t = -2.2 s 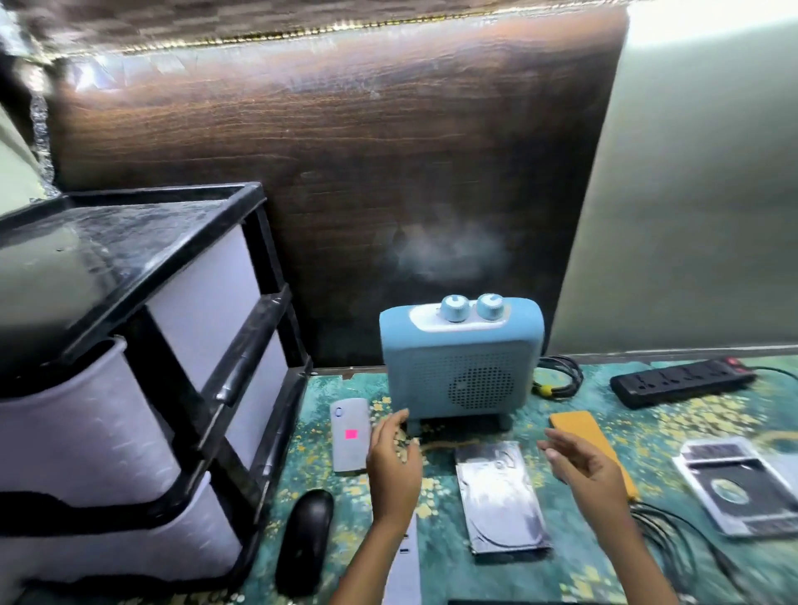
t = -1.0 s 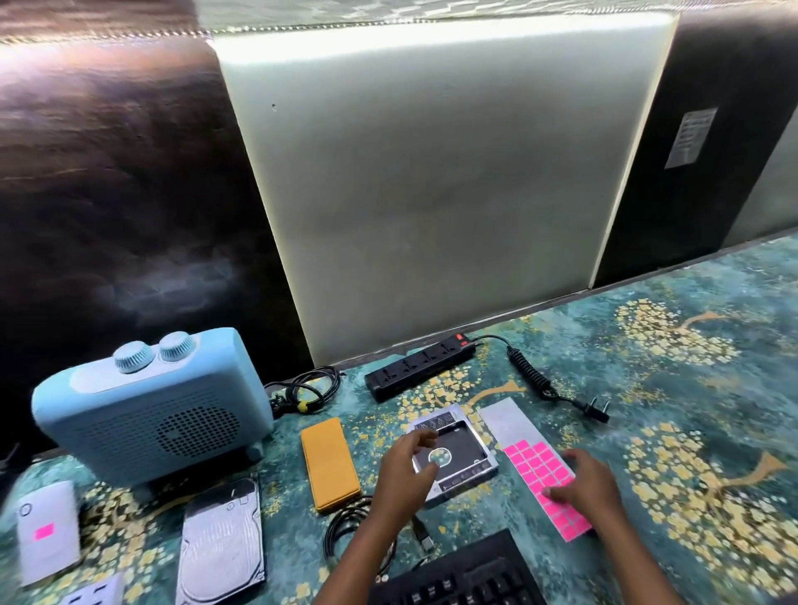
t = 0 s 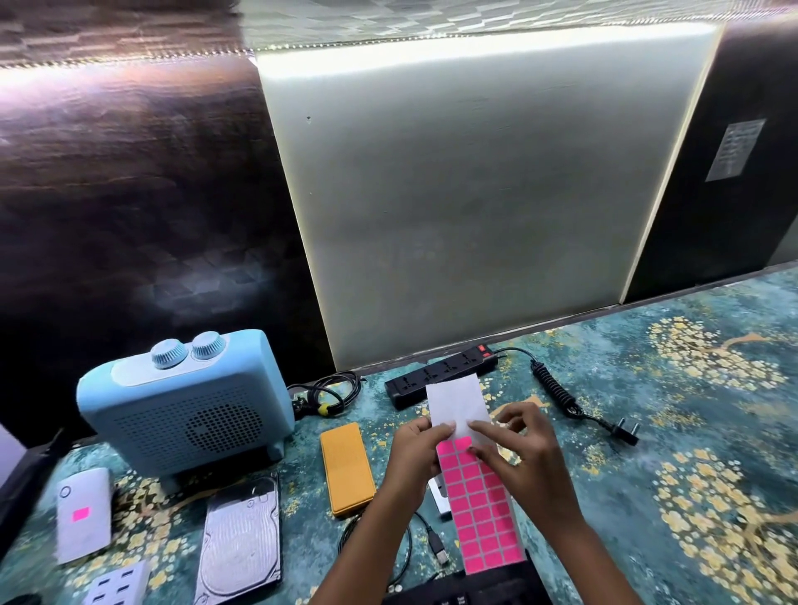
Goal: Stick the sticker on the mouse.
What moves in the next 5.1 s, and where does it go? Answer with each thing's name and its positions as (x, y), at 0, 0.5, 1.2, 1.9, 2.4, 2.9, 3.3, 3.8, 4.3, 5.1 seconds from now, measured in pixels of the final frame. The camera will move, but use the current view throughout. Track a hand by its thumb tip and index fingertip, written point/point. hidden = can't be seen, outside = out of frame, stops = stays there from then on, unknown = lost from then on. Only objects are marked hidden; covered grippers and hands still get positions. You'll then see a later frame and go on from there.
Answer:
sheet of pink stickers: (474, 475) (471, 487) (464, 453) (510, 481) (556, 504) (193, 591) stops
small pink sticker: (464, 443) (460, 444) (461, 446) (536, 406) (468, 434) (396, 464) (208, 531) outside outside outside
small pink sticker: hidden hidden hidden (483, 455) (529, 477) stops
black computer mouse: (22, 601) (22, 601) (22, 601) (22, 601) (22, 601) (22, 601) (22, 601) outside outside outside
left hand: (454, 427)/(459, 429) (455, 432)/(452, 436) (453, 431)/(450, 424) (458, 449)/(456, 435) (447, 458)/(454, 450) (343, 482)/(337, 461) (110, 559)/(89, 536) outside outside outside/(0, 596)
right hand: (475, 438)/(470, 417) (469, 443)/(458, 426) (469, 451)/(462, 435) (517, 456)/(537, 406) (549, 473)/(554, 426) (389, 487)/(387, 467) (201, 553)/(196, 544) outside outside outside

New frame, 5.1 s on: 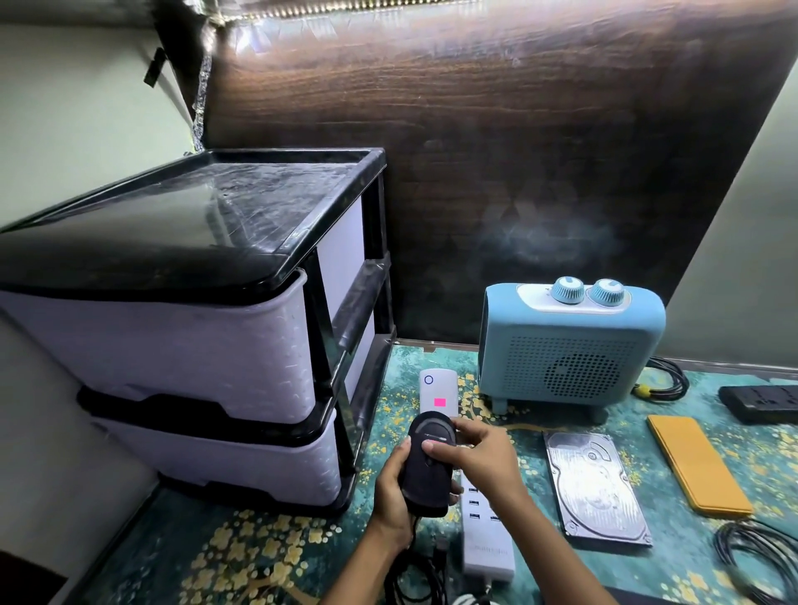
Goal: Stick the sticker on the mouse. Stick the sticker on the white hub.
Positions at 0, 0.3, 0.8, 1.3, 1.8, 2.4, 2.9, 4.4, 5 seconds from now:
black computer mouse: (428, 464) (421, 463) (404, 466) (399, 459) (394, 478) stops
left hand: (412, 439)/(450, 449) (413, 441)/(433, 451) (424, 476)/(389, 451) (436, 485)/(406, 453) (680, 490)/(671, 451) outside outside outside outside
right hand: (423, 448)/(429, 428) (436, 454)/(428, 435) (448, 473)/(445, 454) (533, 487)/(528, 468) (785, 510)/(780, 486) outside outside outside outside

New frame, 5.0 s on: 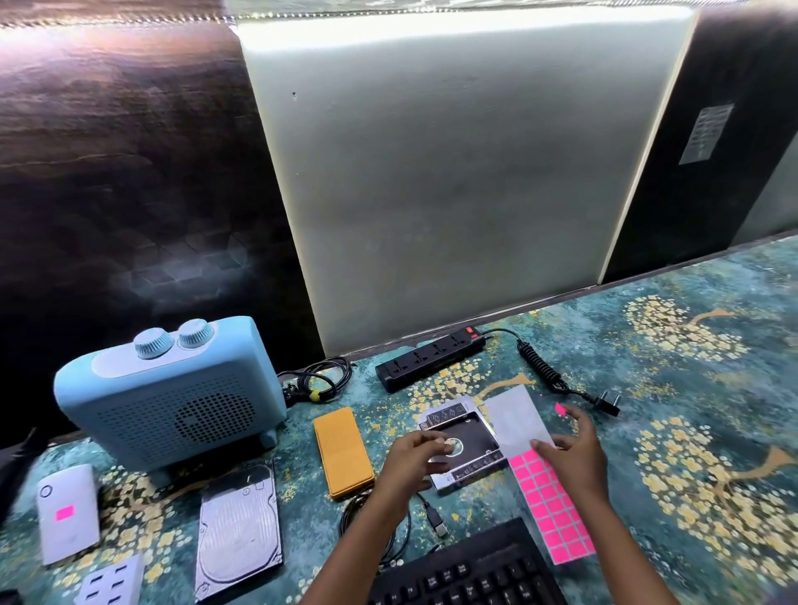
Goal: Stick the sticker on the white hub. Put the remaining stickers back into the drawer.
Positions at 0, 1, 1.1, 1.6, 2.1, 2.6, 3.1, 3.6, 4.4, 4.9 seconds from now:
small pink sticker: (561, 409) hidden hidden (146, 574) outside outside outside hidden hidden hidden
white USB hub: (111, 584) (111, 584) (111, 584) outside outside outside outside outside outside outside
left hand: (441, 440)/(449, 441) (251, 517)/(249, 495) (192, 539)/(182, 510) outside/(100, 584) (12, 587)/(58, 581) (19, 582)/(54, 591) (31, 592)/(76, 593) (53, 562)/(99, 575) (146, 562)/(154, 533) (362, 484)/(365, 462)
right hand: (533, 444)/(561, 408) (302, 514)/(298, 456) (247, 537)/(243, 478) outside/(103, 591) outside outside/(53, 595) outside/(29, 604) outside (196, 559)/(189, 541) (469, 469)/(465, 455)

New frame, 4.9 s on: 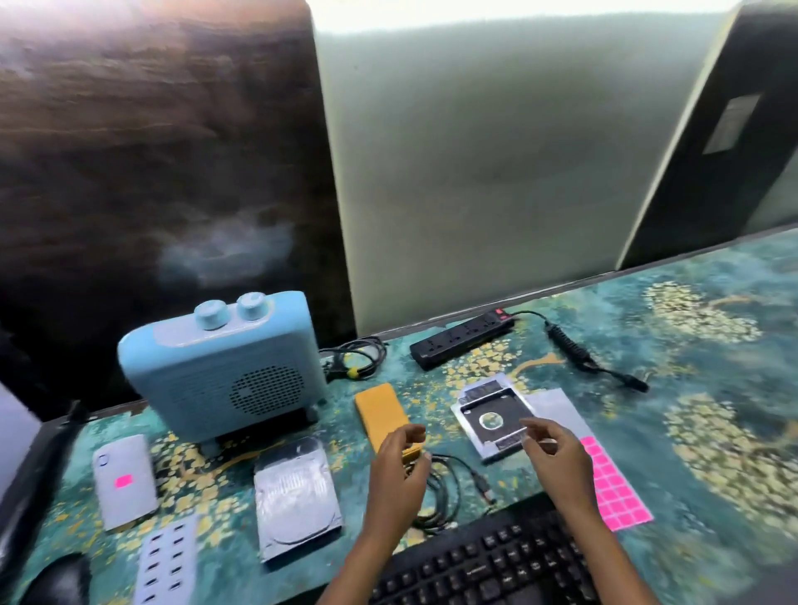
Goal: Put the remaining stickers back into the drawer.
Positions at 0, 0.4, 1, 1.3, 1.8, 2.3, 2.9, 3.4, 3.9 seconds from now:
sheet of pink stickers: (595, 459) (583, 451) (556, 389) (460, 402) outside outside hidden outside outside
left hand: (427, 450)/(431, 428) (494, 443)/(499, 425) (466, 442)/(471, 427) (375, 449)/(379, 430) outside outside outside outside outside
right hand: (523, 437)/(519, 424) (577, 475)/(599, 443) (562, 400)/(554, 399) (457, 414)/(452, 400) outside/(51, 562) outside unknown

